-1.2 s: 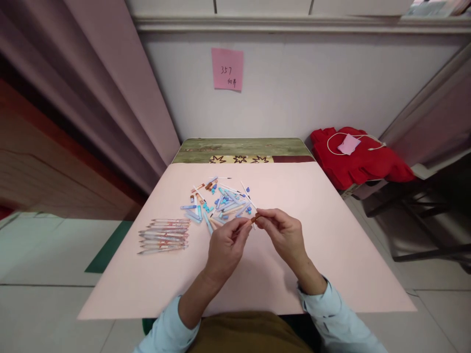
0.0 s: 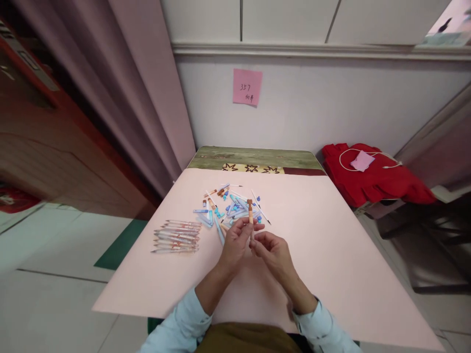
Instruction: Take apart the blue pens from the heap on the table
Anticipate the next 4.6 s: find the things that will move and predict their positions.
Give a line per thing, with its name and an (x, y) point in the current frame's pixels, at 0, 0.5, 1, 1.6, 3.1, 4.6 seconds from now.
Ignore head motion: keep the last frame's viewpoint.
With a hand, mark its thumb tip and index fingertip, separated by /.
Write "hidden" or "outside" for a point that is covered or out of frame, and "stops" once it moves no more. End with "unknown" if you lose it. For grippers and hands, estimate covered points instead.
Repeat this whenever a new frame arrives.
peach patterned pen: (252, 229) (253, 238) (256, 239) (256, 240) (256, 241) (225, 214)
brown pen top: (249, 203) (249, 209) (248, 208) (247, 204) (250, 210) (225, 192)
left hand: (253, 222)/(256, 221) (249, 206)/(252, 205) (247, 206)/(250, 205) (247, 204)/(249, 198) (248, 208)/(252, 205) (223, 190)/(227, 189)
right hand: (252, 242)/(252, 245) (254, 246)/(249, 242) (258, 242)/(253, 240) (257, 249)/(251, 247) (258, 249)/(252, 246) (263, 203)/(263, 205)

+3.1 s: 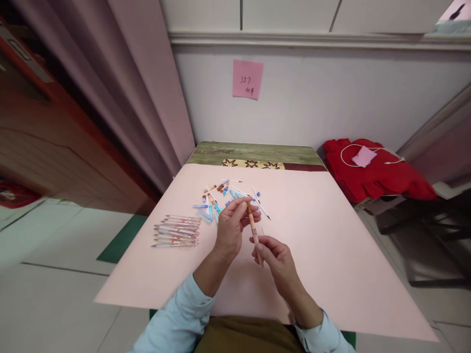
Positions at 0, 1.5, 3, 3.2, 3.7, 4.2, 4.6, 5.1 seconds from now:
peach patterned pen: (255, 235) (224, 210) (246, 226) (247, 228) (245, 224) (242, 223) hidden hidden
brown pen top: (249, 205) (224, 187) (258, 203) (258, 205) (262, 206) stops
left hand: (247, 203)/(251, 200) (221, 185)/(226, 184) (257, 204)/(261, 205) (260, 206)/(260, 209) (257, 203)/(255, 209) (256, 205)/(255, 203) (260, 207)/(260, 204) (260, 208)/(261, 206)
right hand: (257, 244)/(251, 240) (262, 198)/(262, 200) (267, 203)/(266, 204) (261, 206)/(259, 206) (265, 203)/(264, 206) (261, 208)/(260, 207) (265, 204)/(263, 201) (263, 204)/(265, 204)

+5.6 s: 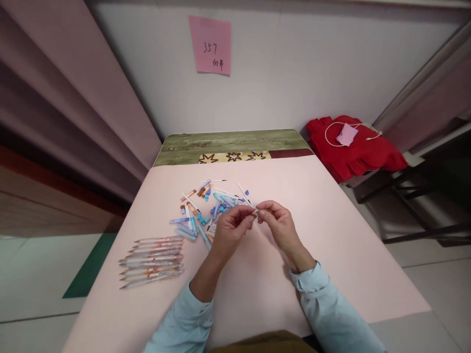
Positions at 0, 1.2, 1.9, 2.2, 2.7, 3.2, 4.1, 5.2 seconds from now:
left hand: (255, 217)/(255, 213) (253, 218)/(255, 215) (251, 220)/(256, 217) (251, 216)/(252, 214) (251, 215)/(251, 208) (255, 218)/(254, 214) (255, 219)/(255, 219) (224, 200)/(221, 202)
right hand: (260, 212)/(258, 210) (259, 211)/(256, 212) (258, 211)/(256, 214) (260, 208)/(259, 210) (264, 205)/(263, 204) (259, 210)/(259, 210) (257, 214)/(257, 213) (251, 227)/(246, 227)

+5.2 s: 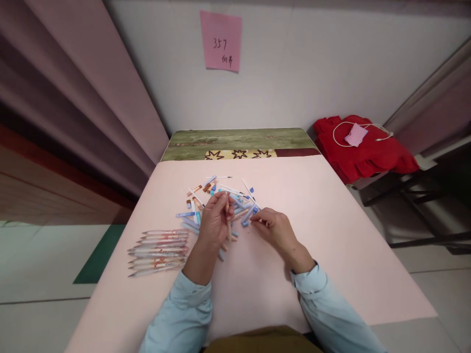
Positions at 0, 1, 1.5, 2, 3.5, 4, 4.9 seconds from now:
peach patterned pen: (229, 222) (229, 223) (234, 230) (240, 234) hidden hidden hidden
left hand: (229, 195)/(226, 197) (228, 195)/(229, 196) (240, 200)/(242, 203) (257, 210)/(253, 217) (255, 212)/(256, 212) (256, 212)/(255, 217) (255, 211)/(254, 209)
right hand: (255, 224)/(250, 223) (258, 227)/(252, 226) (254, 225)/(250, 227) (261, 215)/(255, 214) (260, 215)/(258, 210) (260, 217)/(262, 212) (261, 213)/(262, 209)

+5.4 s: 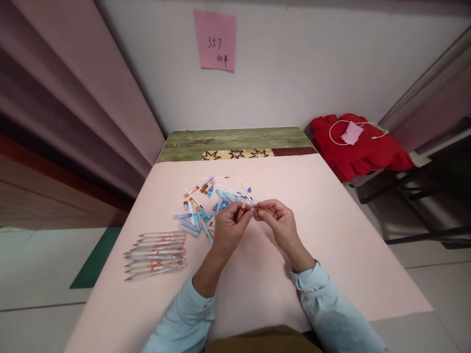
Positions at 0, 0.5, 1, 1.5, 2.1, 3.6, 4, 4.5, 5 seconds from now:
peach patterned pen: hidden hidden hidden hidden hidden hidden (248, 219) (244, 229) (237, 227)
brown pen top: (255, 208) (263, 207) (263, 206) (259, 207) (260, 207) (258, 210) (259, 203) (241, 197) (226, 203)
left hand: (252, 211)/(250, 210) (250, 221)/(251, 226) (254, 215)/(252, 215) (250, 212)/(253, 212) (251, 213)/(254, 212) (253, 216)/(256, 213) (257, 216)/(259, 198) (244, 205)/(240, 192) (223, 197)/(224, 199)
right hand: (259, 212)/(259, 207) (266, 203)/(267, 201) (267, 203)/(268, 197) (263, 206)/(264, 204) (264, 206)/(264, 203) (260, 209)/(262, 205) (266, 209)/(260, 202) (249, 221)/(252, 225) (236, 235)/(239, 229)

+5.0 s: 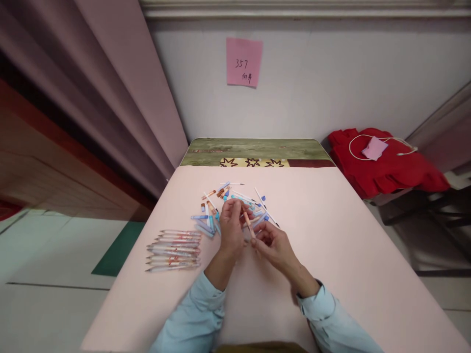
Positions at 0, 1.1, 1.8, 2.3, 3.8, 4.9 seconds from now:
peach patterned pen: (252, 232) (252, 233) (260, 223) (195, 207) (275, 232) (271, 233)
brown pen top: (244, 208) (247, 211) (256, 198) (182, 180) (265, 196) (261, 199)
left hand: (241, 202)/(241, 204) (245, 202)/(247, 202) (262, 214)/(260, 213) (192, 195)/(191, 194) (271, 216)/(276, 218) (271, 215)/(264, 206)
right hand: (251, 241)/(254, 235) (249, 240)/(251, 238) (261, 228)/(263, 221) (269, 227)/(267, 220) (277, 246)/(272, 247) (273, 247)/(269, 247)

